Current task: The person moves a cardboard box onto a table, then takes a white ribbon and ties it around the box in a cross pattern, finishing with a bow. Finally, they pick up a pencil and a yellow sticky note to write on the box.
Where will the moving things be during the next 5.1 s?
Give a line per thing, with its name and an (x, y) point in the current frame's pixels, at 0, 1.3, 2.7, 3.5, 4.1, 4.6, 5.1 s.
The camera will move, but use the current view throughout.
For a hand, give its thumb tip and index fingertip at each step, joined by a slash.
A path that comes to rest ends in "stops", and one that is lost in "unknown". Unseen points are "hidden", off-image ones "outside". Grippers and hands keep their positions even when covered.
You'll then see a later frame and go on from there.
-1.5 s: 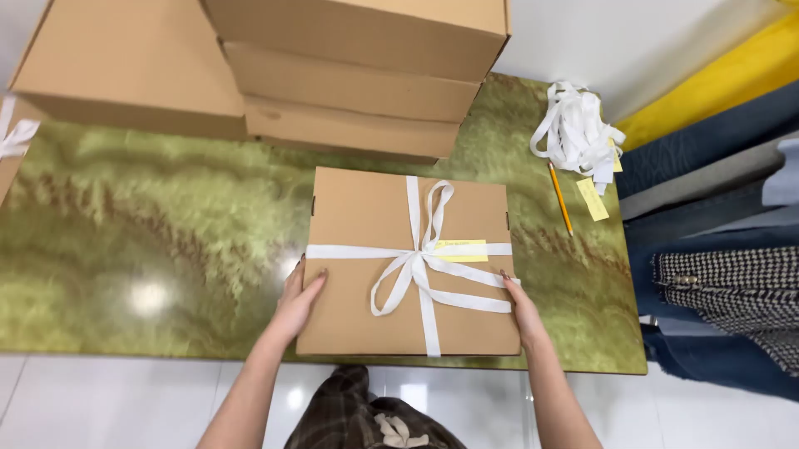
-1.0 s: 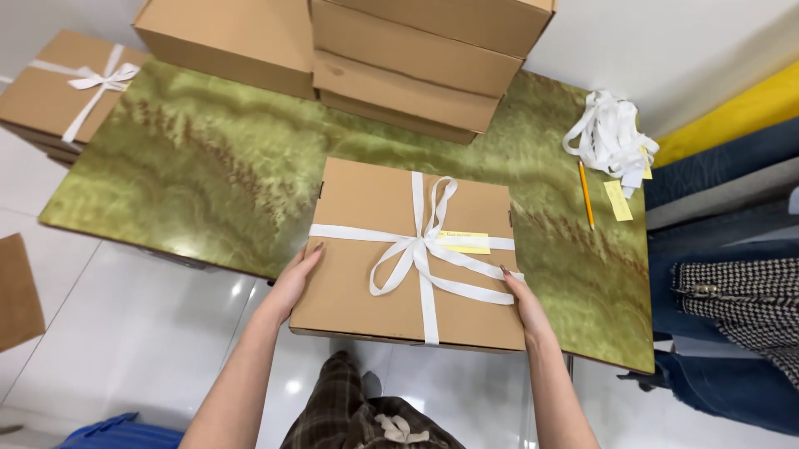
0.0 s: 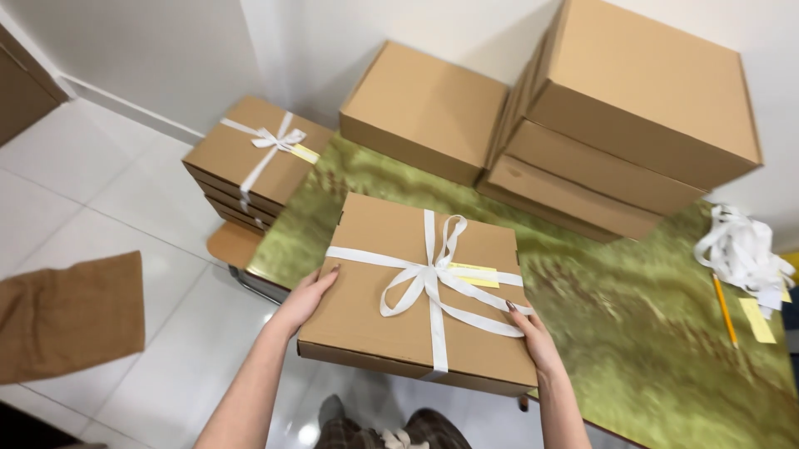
cardboard box with white bow and yellow note: (422, 289) (243, 180) (272, 151) (280, 154) (280, 144) stops
left hand: (337, 270)/(343, 267) (92, 93)/(108, 101) (202, 64)/(200, 68) (207, 68)/(206, 74) (210, 75)/(210, 65) (241, 114)/(255, 106) (343, 215)/(350, 199)
right hand: (513, 311)/(512, 297) (222, 145)/(271, 153) (268, 102)/(300, 116) (272, 119)/(297, 123) (229, 82)/(252, 82) (271, 144)/(294, 145) (375, 250)/(396, 249)

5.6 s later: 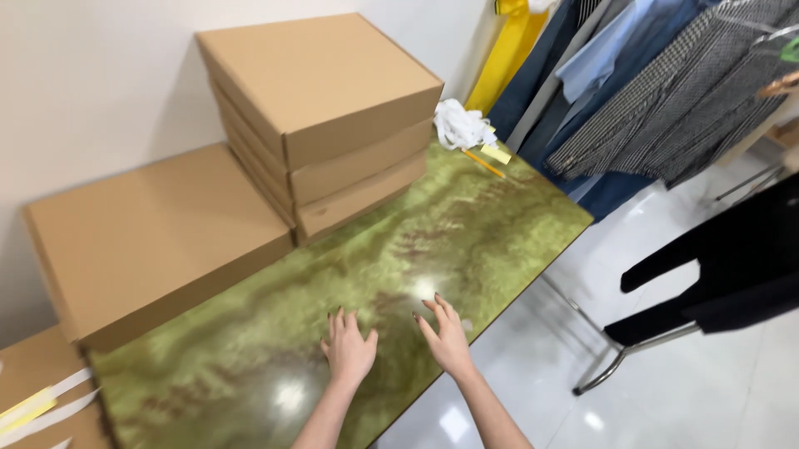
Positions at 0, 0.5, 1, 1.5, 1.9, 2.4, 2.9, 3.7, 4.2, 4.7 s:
long white ribbon: hidden hidden hidden hidden (444, 129) (463, 121) (466, 161) (468, 185) (465, 209) (452, 217)
left hand: (373, 331)/(355, 312) (426, 268)/(409, 257) (463, 231)/(445, 224) (458, 199)/(441, 188) (452, 194)/(432, 184) (445, 169)/(439, 180) (473, 169)/(469, 172) (439, 216)/(419, 229) (476, 197)/(454, 203) (463, 224)/(460, 228)
right hand: (418, 318)/(423, 303) (468, 249)/(469, 243) (496, 202)/(494, 193) (473, 169)/(472, 158) (451, 154)/(451, 141) (465, 139)/(466, 140) (499, 172)/(490, 172) (493, 189)/(490, 187) (486, 194)/(479, 197) (455, 175)/(456, 176)

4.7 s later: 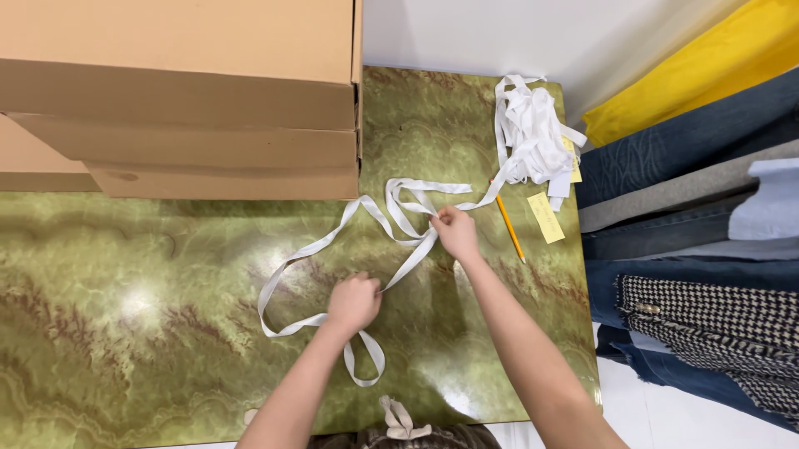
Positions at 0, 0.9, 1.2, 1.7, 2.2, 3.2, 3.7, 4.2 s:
long white ribbon: (368, 277) (375, 299) (367, 301) (350, 304) (354, 315) (270, 345) (254, 284) (233, 291)
left hand: (380, 295)/(374, 296) (389, 242)/(392, 230) (354, 258)/(352, 258) (305, 289)/(279, 256) (276, 281)/(268, 269) (267, 370)/(249, 350) (76, 286)/(69, 289) (120, 308)/(88, 271)
right hand: (430, 220)/(435, 221) (407, 238)/(424, 248) (428, 275)/(424, 270) (491, 273)/(489, 272) (482, 277)/(491, 275) (409, 287)/(410, 286) (450, 268)/(455, 269) (409, 284)/(427, 258)

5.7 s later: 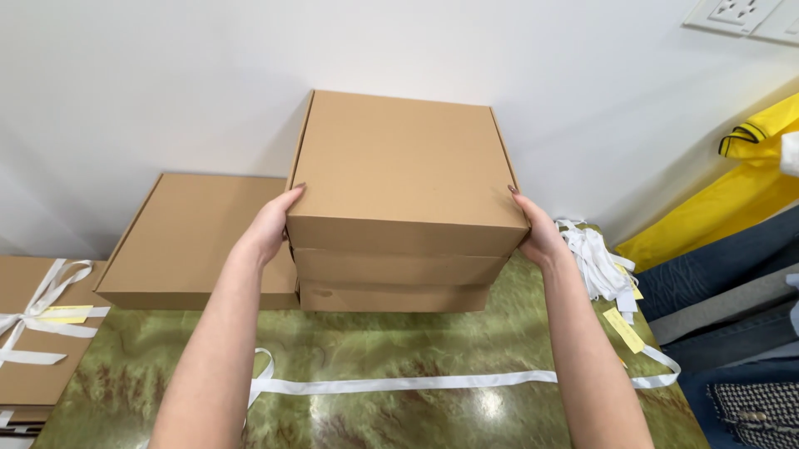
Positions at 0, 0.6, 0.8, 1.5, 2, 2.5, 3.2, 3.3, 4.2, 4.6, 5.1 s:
long white ribbon: (412, 383) (412, 383) (412, 383) (412, 383) (412, 383) (412, 383) (229, 398) (229, 395) (263, 360) (315, 330) (328, 368)
plain cardboard box: (404, 168) (409, 218) (407, 217) (403, 311) outside (424, 420) (404, 391) stops
left hand: (310, 179)/(304, 183) (294, 236)/(277, 235) (300, 192)/(306, 201) (274, 343)/(264, 298) outside outside/(311, 408) (265, 375)/(270, 387) (263, 374)/(270, 385) (287, 352)/(300, 347) (369, 326)/(383, 326) (421, 333)/(433, 333)
right hand: (516, 187)/(507, 188) (539, 247)/(528, 244) (516, 207)/(505, 213) (545, 356)/(547, 313) outside (528, 431)/(532, 384) (472, 373)/(477, 361) (471, 372)/(473, 359) (539, 392)/(540, 395) (531, 370)/(544, 376) (551, 388)/(560, 384)

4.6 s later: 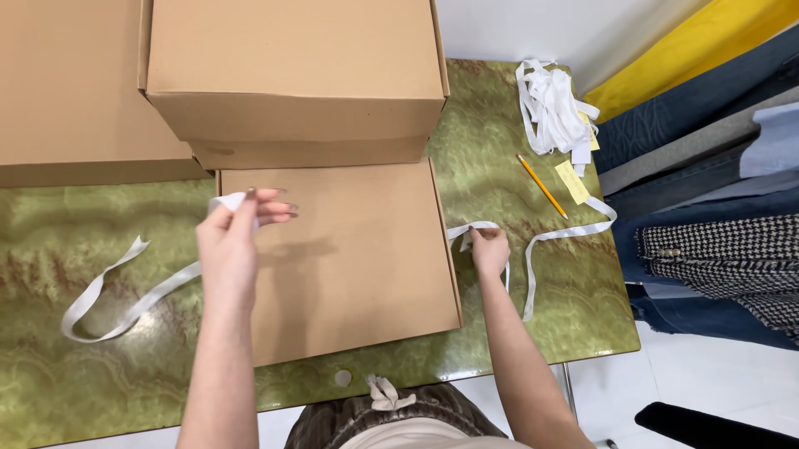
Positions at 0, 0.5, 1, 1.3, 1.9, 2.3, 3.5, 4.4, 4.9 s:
long white ribbon: (231, 203) (255, 240) (283, 239) (299, 248) (318, 248) (299, 254) (293, 244) (300, 247) (312, 256)
left hand: (251, 192)/(274, 192) (320, 196)/(337, 196) (357, 211)/(371, 208) (381, 212)/(394, 212) (420, 233)/(437, 221) (407, 225)/(420, 216) (328, 212)/(351, 192) (37, 302)/(33, 295) (161, 285)/(135, 281)
right hand: (472, 229)/(485, 234) (489, 244)/(499, 240) (503, 244)/(510, 241) (523, 229)/(529, 220) (419, 183)/(413, 157) (240, 140)/(211, 107) (355, 247)/(351, 250) (521, 103)/(518, 111) (435, 207)/(440, 190)

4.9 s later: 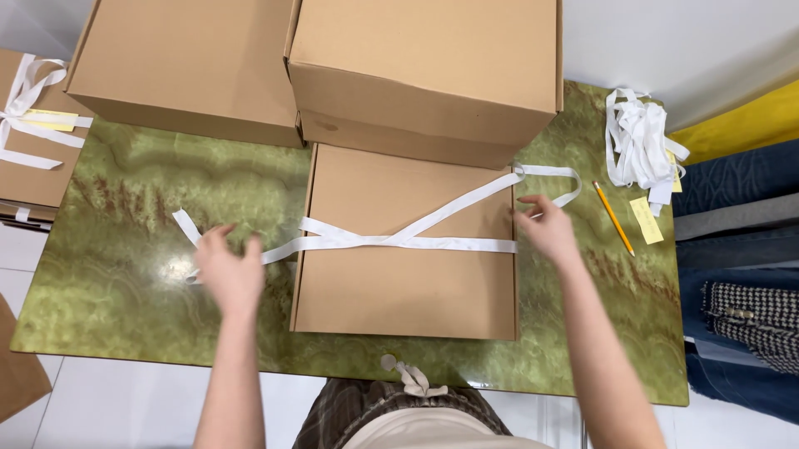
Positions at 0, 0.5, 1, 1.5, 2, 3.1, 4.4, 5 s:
long white ribbon: (390, 241) (409, 249) (460, 287) (469, 305) (467, 318) (488, 327) (509, 279) (507, 301)
plain cardboard box: (408, 243) (418, 256) (472, 285) (477, 280) stops
left hand: (256, 238)/(235, 230) (336, 241)/(320, 241) (395, 294)/(371, 288) (383, 341)/(367, 353) (388, 411)/(388, 415) outside (530, 224)/(527, 223) (442, 150)/(435, 141)
right hand: (514, 217)/(521, 202) (497, 260)/(516, 252) (574, 277)/(597, 271) (437, 341)/(419, 340) (431, 322)/(427, 324) (481, 339)/(466, 332) (475, 336)/(474, 338) (515, 372)/(512, 379)

